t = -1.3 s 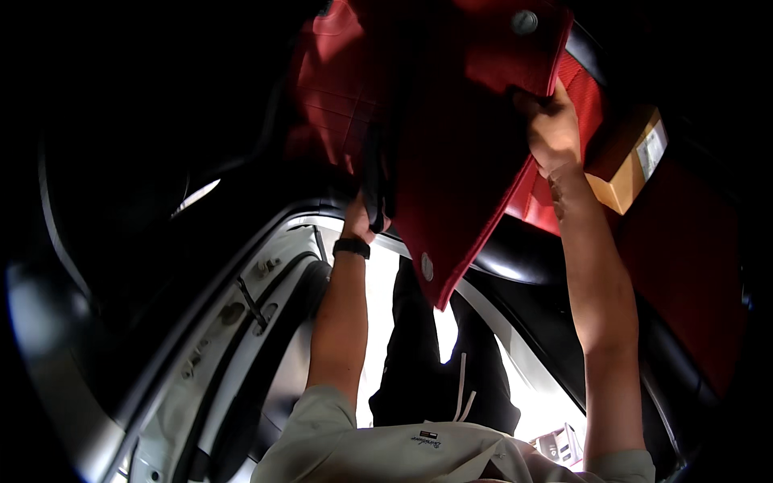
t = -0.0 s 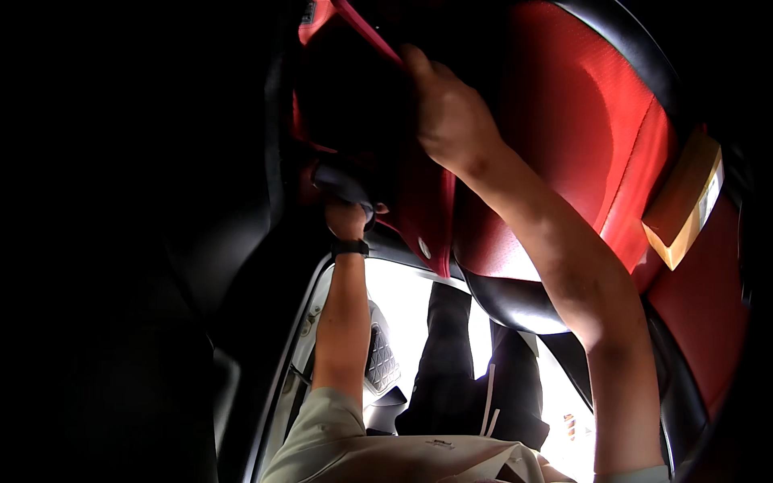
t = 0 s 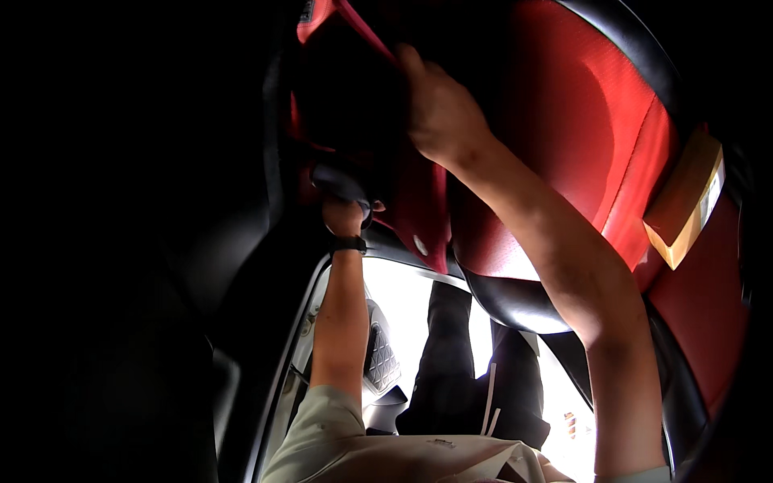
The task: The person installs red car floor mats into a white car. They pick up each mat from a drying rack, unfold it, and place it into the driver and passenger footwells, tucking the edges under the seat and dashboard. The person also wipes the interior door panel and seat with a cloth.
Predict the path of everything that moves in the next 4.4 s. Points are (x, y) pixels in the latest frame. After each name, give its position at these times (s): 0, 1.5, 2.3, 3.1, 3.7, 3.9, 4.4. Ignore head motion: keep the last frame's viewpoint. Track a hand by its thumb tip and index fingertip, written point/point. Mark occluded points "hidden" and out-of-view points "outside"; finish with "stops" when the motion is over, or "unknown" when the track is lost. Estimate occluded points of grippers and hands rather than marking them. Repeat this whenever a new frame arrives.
red floor mat with round silver fasteners: (384, 133) (369, 101) (354, 115) (390, 105) (376, 82) stops
gray cleaning cloth: (342, 185) (348, 179) (382, 107) stops
left hand: (350, 184)/(342, 178) (348, 183)/(341, 169) (271, 101)/(257, 108) (281, 81)/(263, 79) (463, 102)/(471, 71) (464, 78)/(464, 49) (446, 163)/(444, 133)
right hand: (416, 94)/(401, 59) (393, 135)/(398, 141) (370, 154)/(369, 151) (370, 153)/(367, 144) (369, 158)/(369, 148) (368, 159)/(370, 148) (366, 161)/(362, 148)

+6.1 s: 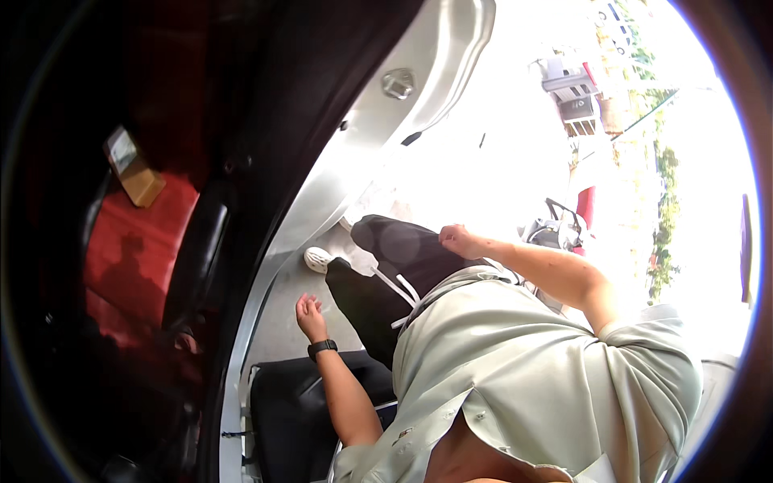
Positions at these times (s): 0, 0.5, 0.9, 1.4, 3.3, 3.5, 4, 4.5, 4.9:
small red mat with folding side flaps: hidden hidden hidden hidden (591, 51) (597, 51) (592, 83) (582, 148) (568, 174)
left hand: (307, 302)/(305, 296) (340, 282)/(337, 281) (427, 167)/(421, 168) (498, 94)/(494, 97) (594, 56)/(587, 54) (601, 60)/(599, 57) (603, 77)/(598, 74) (610, 171)/(604, 165) (589, 214)/(573, 215)
right hand: (440, 243)/(437, 243) (486, 232)/(480, 231) (523, 196)/(518, 196) (536, 209)/(533, 213) (596, 69)/(593, 67) (584, 69)/(577, 67) (580, 67)/(575, 73) (548, 111)/(544, 130) (550, 118)/(533, 125)

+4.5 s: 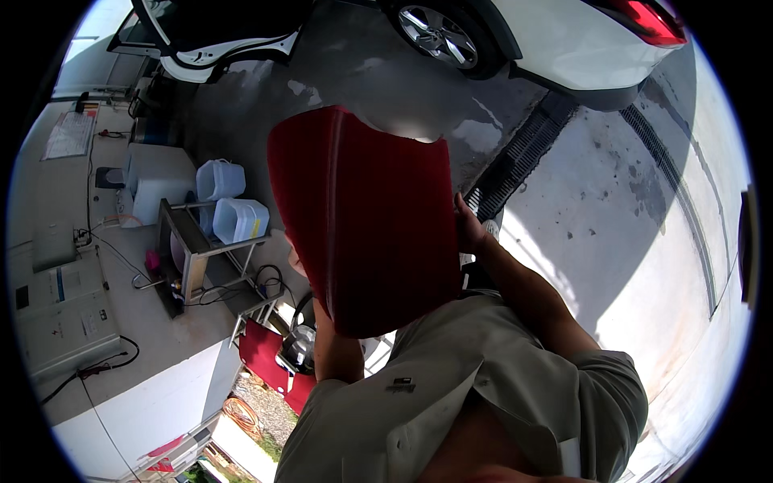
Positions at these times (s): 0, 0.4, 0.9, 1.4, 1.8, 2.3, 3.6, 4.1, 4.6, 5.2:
small red mat with folding side flaps: (368, 220) (351, 124) (346, 36) outside outside outside outside stops
left hand: (290, 231)/(310, 206) (263, 172)/(281, 156) (282, 56)/(306, 56) (293, 5)/(312, 7) outside outside outside outside outside outside
right hand: (456, 194)/(428, 201) (407, 47)/(403, 46) outside outside outside outside outside outside unknown

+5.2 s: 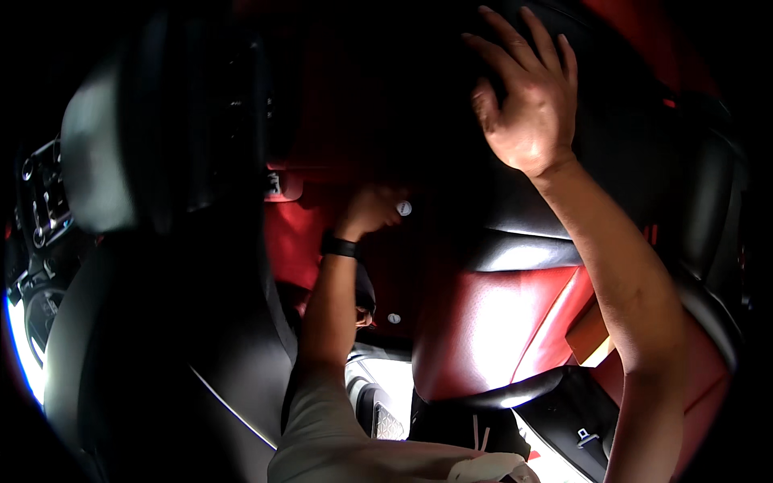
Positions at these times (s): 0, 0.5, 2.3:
gray cleaning cloth: (365, 290) hidden (342, 287)
left hand: (403, 191)/(400, 172) (429, 45)/(402, 23) (352, 292)/(345, 280)
right hand: (499, 89)/(485, 46) (488, 90)/(472, 51) (467, 61)/(461, 39)

